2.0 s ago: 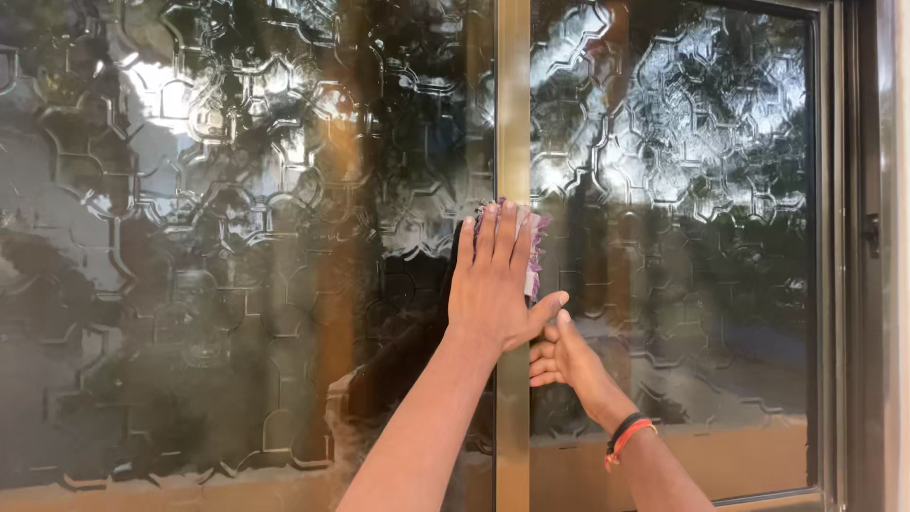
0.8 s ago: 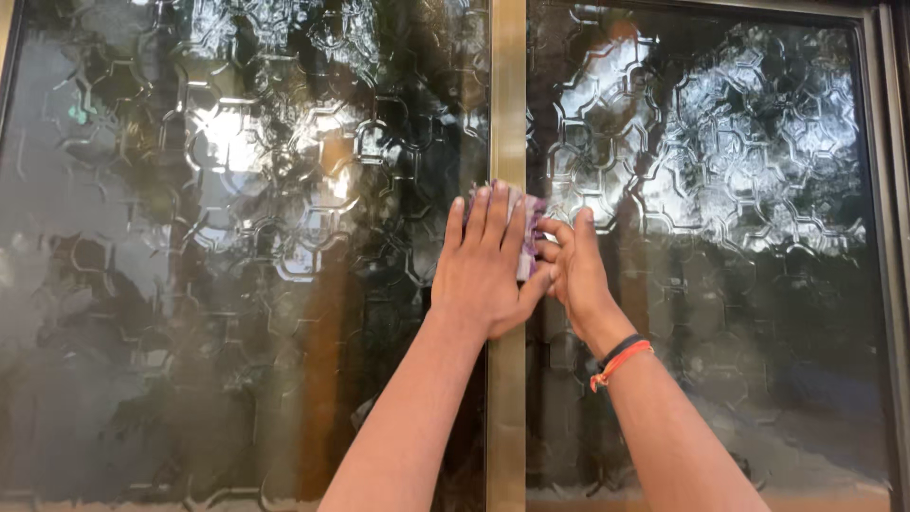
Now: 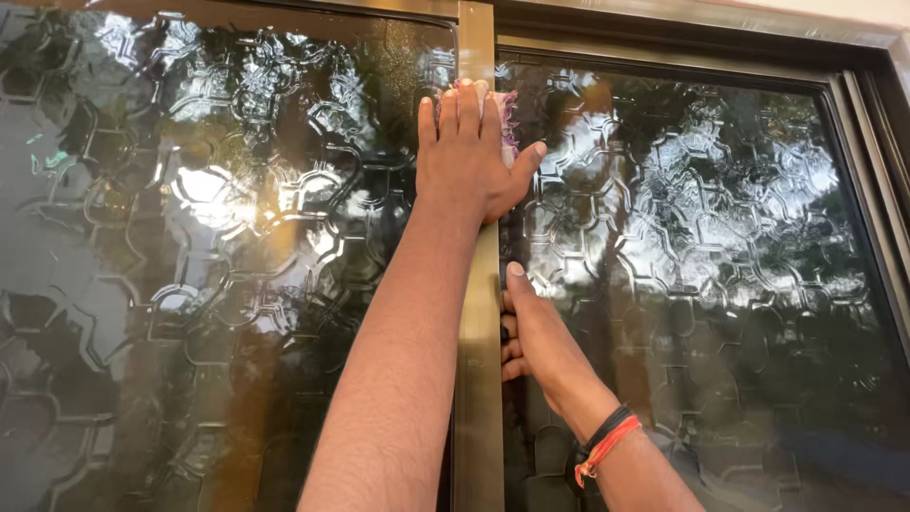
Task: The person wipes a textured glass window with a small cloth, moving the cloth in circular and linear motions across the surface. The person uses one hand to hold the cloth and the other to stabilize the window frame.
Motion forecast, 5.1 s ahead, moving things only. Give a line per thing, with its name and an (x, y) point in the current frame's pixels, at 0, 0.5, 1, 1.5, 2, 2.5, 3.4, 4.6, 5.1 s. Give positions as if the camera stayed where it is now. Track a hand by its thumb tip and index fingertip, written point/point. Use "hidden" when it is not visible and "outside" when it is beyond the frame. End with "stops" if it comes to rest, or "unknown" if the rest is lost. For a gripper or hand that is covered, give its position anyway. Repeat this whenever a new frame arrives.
purple and white cloth: (483, 119) (486, 193) (453, 129) (416, 16) (491, 112) (480, 250) outside (471, 240) outside
left hand: (538, 146)/(483, 88) (535, 228)/(488, 163) (515, 156)/(455, 96) (490, 51)/outside (531, 125)/(488, 81) (527, 295)/(488, 218) outside (536, 284)/(480, 214) outside
right hand: (515, 268)/(477, 311) (528, 277)/(471, 311) (504, 321)/(455, 361) (469, 347)/(426, 393) (526, 298)/(463, 340) (552, 294)/(495, 336) (552, 365)/(484, 404) (568, 402)/(488, 444) (570, 406)/(485, 447)

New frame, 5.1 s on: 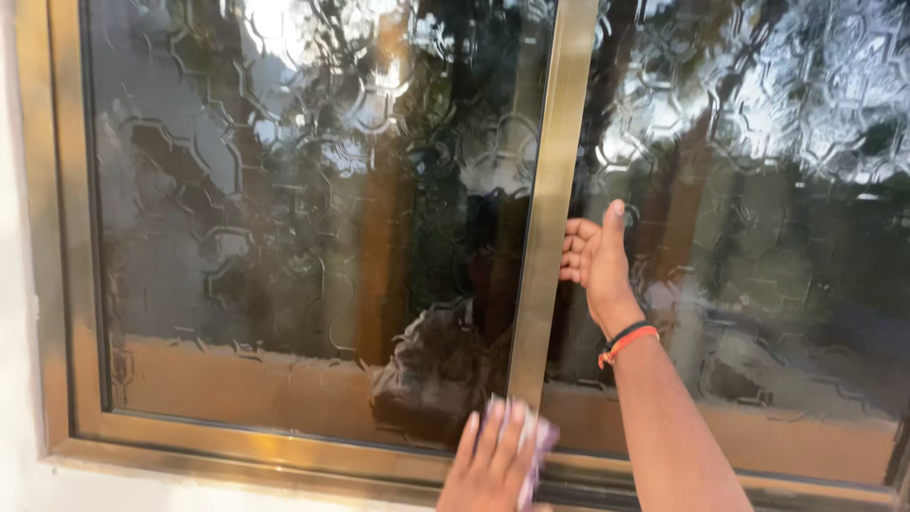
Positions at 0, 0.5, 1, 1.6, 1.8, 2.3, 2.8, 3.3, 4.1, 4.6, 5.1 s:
purple and white cloth: (519, 441) (513, 408) (464, 467) (237, 438) (122, 428) (160, 432) (401, 455) (491, 464) (284, 445) (119, 426) (200, 435)
left hand: (536, 484)/(528, 428) (538, 470)/(514, 393) outside/(480, 461) (239, 495)/(253, 426) (141, 480)/(139, 411) (182, 498)/(177, 420) outside/(418, 458) outside/(515, 475) (282, 509)/(303, 446) (144, 477)/(133, 414) (220, 501)/(220, 432)
right hand: (621, 204)/(550, 233) (621, 219)/(553, 241) (575, 294)/(539, 320) (546, 384)/(541, 411) (550, 394)/(544, 427) (548, 400)/(540, 434) (577, 415)/(552, 417) (577, 418)/(537, 418) (598, 420)/(561, 418) (591, 424)/(566, 417) (559, 424)/(538, 442)

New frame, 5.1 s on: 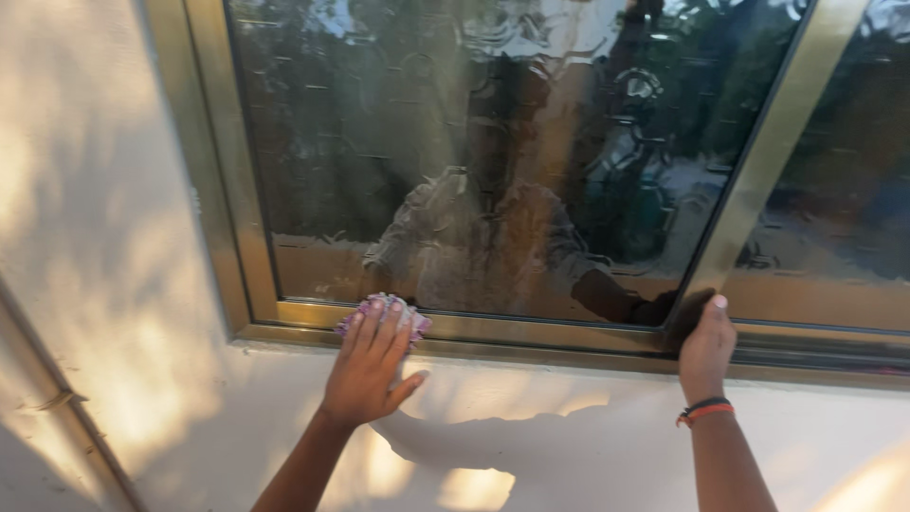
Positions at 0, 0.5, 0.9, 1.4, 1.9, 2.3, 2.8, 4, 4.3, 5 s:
purple and white cloth: (387, 321) (597, 330) (670, 336) (587, 338) (347, 322) (254, 284) (227, 141) (222, 167) (253, 269) (265, 302)
left hand: (423, 376)/(405, 318) (615, 404)/(620, 338) (689, 410)/(703, 346) (598, 403)/(612, 345) (385, 369)/(364, 314) (306, 323)/(256, 269) (299, 189)/(226, 115) (293, 213)/(222, 141) (312, 302)/(250, 250) (324, 331)/(268, 285)
right hand: (721, 299)/(689, 316) (736, 302)/(684, 292) (740, 301)/(676, 297) (727, 304)/(687, 299) (693, 308)/(695, 336) (697, 311)/(697, 334) unknown

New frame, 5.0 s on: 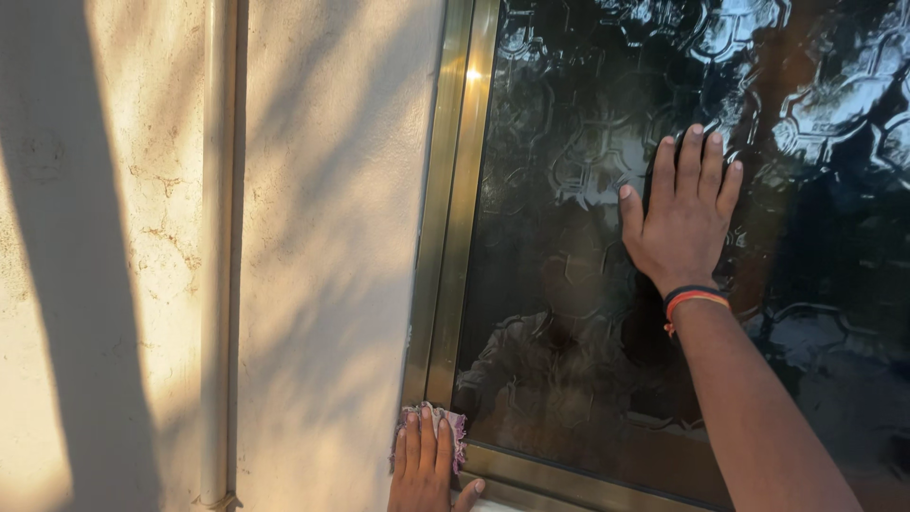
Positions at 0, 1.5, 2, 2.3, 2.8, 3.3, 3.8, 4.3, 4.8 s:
purple and white cloth: (432, 435) outside outside outside (496, 3) (462, 259) (447, 420) (482, 208) (501, 22)
left hand: (482, 477)/(437, 419) (549, 13)/outside unknown
right hand: (629, 187)/(672, 138) outside outside outside (768, 46)/(807, 4) (723, 168)/(764, 118) (716, 202)/(754, 162) stops

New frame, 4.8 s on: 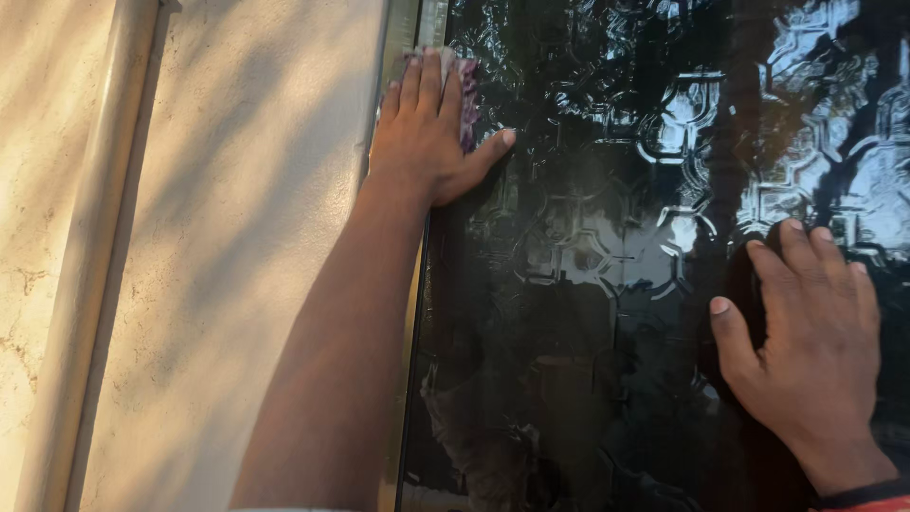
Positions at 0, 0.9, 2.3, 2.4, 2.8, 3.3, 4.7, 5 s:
purple and white cloth: (444, 91) (425, 201) outside outside outside outside outside outside
gold-framed sliding textured glass window pane: (675, 242) (675, 242) (675, 242) (675, 242) (675, 242) (675, 242) (675, 242) (805, 417)
left hand: (509, 134)/(447, 55) (484, 261)/(431, 171) outside outside outside outside outside outside

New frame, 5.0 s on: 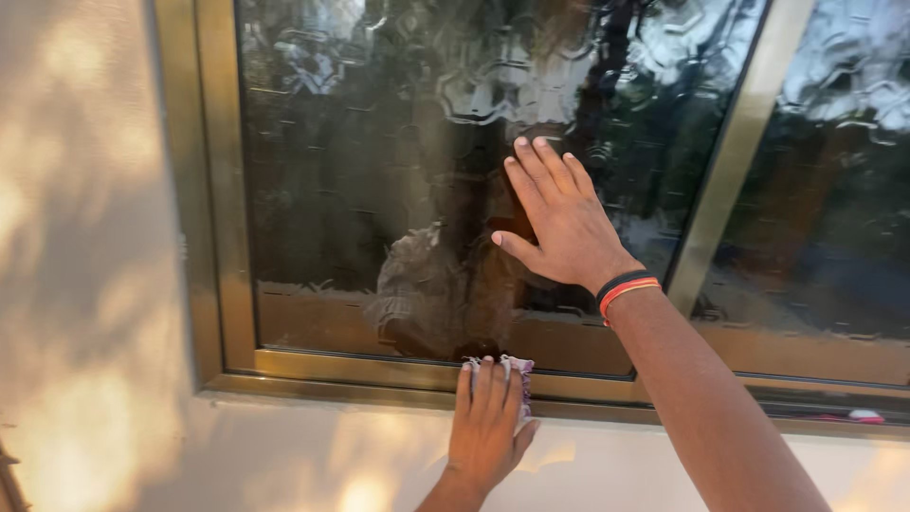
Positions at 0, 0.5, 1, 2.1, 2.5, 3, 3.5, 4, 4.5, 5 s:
purple and white cloth: (502, 383) (564, 391) (608, 390) (303, 362) (289, 362) (302, 361) (482, 371) (643, 387) (372, 365) (361, 357)
gold-framed sliding textured glass window pane: (476, 149) (478, 141) (495, 133) (533, 165) stops
left hand: (536, 423)/(511, 369) (591, 432)/(573, 374) (634, 442)/(617, 380) (333, 377)/(289, 342) (315, 368)/(282, 345) (328, 375)/(316, 350) (482, 391)/(486, 370) (638, 401)/(638, 389) (383, 376)/(379, 354) (364, 379)/(371, 356)
right hand: (497, 235)/(514, 160) (693, 221)/(767, 185) (694, 257)/(699, 263) (694, 266)/(695, 276) (691, 266)/(694, 273) (691, 269)/(694, 274) (692, 268)/(698, 265) (688, 272)/(699, 266) (685, 278)/(692, 273) (684, 275)/(694, 272)

